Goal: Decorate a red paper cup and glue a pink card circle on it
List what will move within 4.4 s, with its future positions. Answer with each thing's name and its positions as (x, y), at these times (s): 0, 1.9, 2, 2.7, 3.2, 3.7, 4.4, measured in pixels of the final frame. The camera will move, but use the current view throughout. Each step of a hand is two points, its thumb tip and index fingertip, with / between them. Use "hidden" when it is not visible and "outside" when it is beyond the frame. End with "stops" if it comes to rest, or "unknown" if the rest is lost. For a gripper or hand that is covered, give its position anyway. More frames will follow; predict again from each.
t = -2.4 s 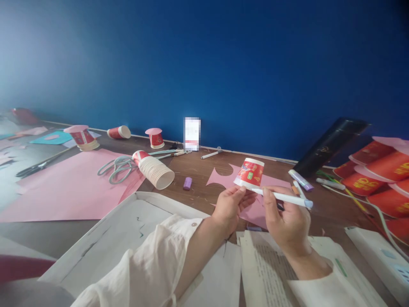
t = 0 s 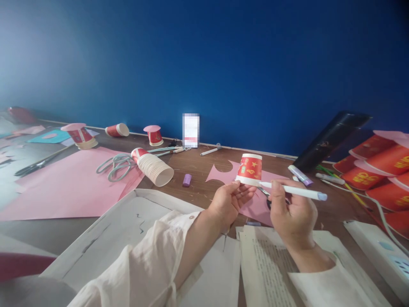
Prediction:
red paper cup: (249, 170) (263, 177) (259, 175) (250, 172) stops
white marker with pale blue end: (293, 190) (284, 186) (286, 183) (280, 187) (279, 187) (282, 186) (296, 188)
left hand: (239, 181)/(245, 183) (259, 190)/(262, 192) (252, 186)/(258, 188) (246, 183)/(252, 184) stops
right hand: (274, 184)/(271, 184) (270, 178)/(267, 176) (275, 177)/(278, 172) (265, 186)/(261, 181) (264, 186)/(259, 181) (267, 184)/(262, 181) (280, 185)/(274, 182)

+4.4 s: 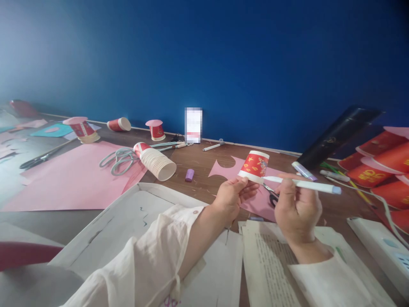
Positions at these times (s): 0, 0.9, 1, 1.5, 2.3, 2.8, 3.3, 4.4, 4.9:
red paper cup: (255, 166) (256, 166) (256, 167) (256, 167) (256, 166) (256, 166) (253, 164) (263, 165) (268, 170)
white marker with pale blue end: (302, 184) (288, 183) (290, 183) (289, 183) (289, 184) (293, 184) (300, 186) (283, 183) (285, 183)
left hand: (247, 177)/(254, 179) (248, 178)/(254, 179) (248, 178)/(254, 179) (247, 178)/(253, 179) (245, 179)/(250, 181) (245, 179)/(249, 180) (246, 175)/(251, 176) (262, 180)/(263, 182) (264, 186)/(267, 188)
right hand: (285, 180)/(278, 178) (273, 180)/(269, 177) (273, 181)/(269, 178) (272, 182)/(268, 178) (271, 181)/(267, 180) (275, 181)/(271, 180) (287, 180)/(284, 168) (267, 174)/(276, 168) (269, 177)/(277, 168)

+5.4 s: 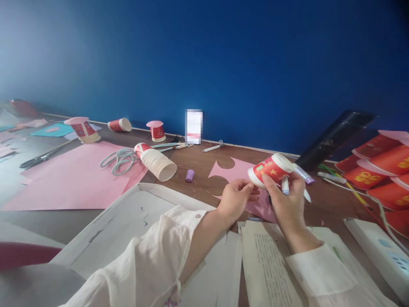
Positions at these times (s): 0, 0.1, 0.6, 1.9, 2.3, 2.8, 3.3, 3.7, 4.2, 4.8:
red paper cup: (270, 171) (270, 171) (265, 173) (239, 170) (250, 186) (249, 188) (249, 189) (249, 189) stops
white marker with pale blue end: (285, 184) (284, 184) (278, 183) (281, 178) (293, 179) (293, 178) (292, 179) (285, 178) stops
left hand: (255, 182)/(257, 187) (253, 182)/(257, 187) (246, 168)/(236, 163) (248, 166)/(239, 157) (259, 188)/(251, 173) (260, 191)/(251, 175) (257, 193)/(250, 176) (256, 194)/(255, 175) (261, 189)/(255, 175) (264, 192)/(256, 176)
right hand: (264, 177)/(280, 168) (264, 177)/(280, 169) (255, 180)/(275, 169) (273, 174)/(266, 172) (286, 173)/(276, 170) (286, 173)/(277, 170) (284, 173)/(275, 171) (274, 174)/(268, 178) (270, 174)/(266, 181) (271, 174)/(266, 177)

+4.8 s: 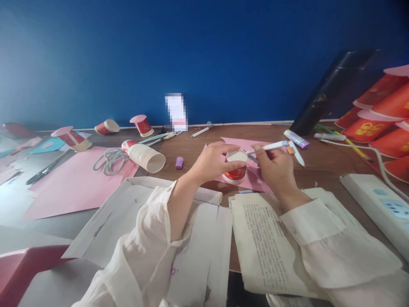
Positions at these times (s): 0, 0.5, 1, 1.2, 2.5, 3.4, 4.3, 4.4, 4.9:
white marker with pale blue end: (268, 147) (267, 148) (266, 148) (264, 147) hidden (237, 141) (262, 151) (264, 153) (266, 166)

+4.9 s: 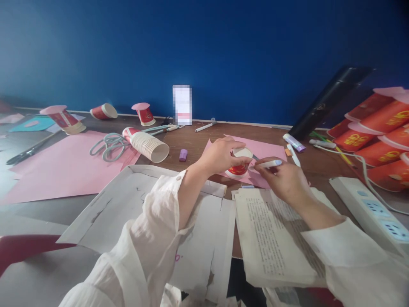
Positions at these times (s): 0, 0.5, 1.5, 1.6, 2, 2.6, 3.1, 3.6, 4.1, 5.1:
white marker with pale blue end: (268, 165) (264, 184) (247, 185) (245, 183) (234, 179) (237, 179) (238, 180) (232, 181) (247, 192) (232, 179)
right hand: (256, 166)/(256, 166) (254, 181)/(255, 178) (239, 184)/(240, 180) (236, 182)/(237, 178) (229, 177)/(229, 174) (231, 177)/(229, 174) (232, 177)/(231, 176) (230, 175)/(227, 173) (242, 190)/(238, 182) (228, 174)/(229, 173)

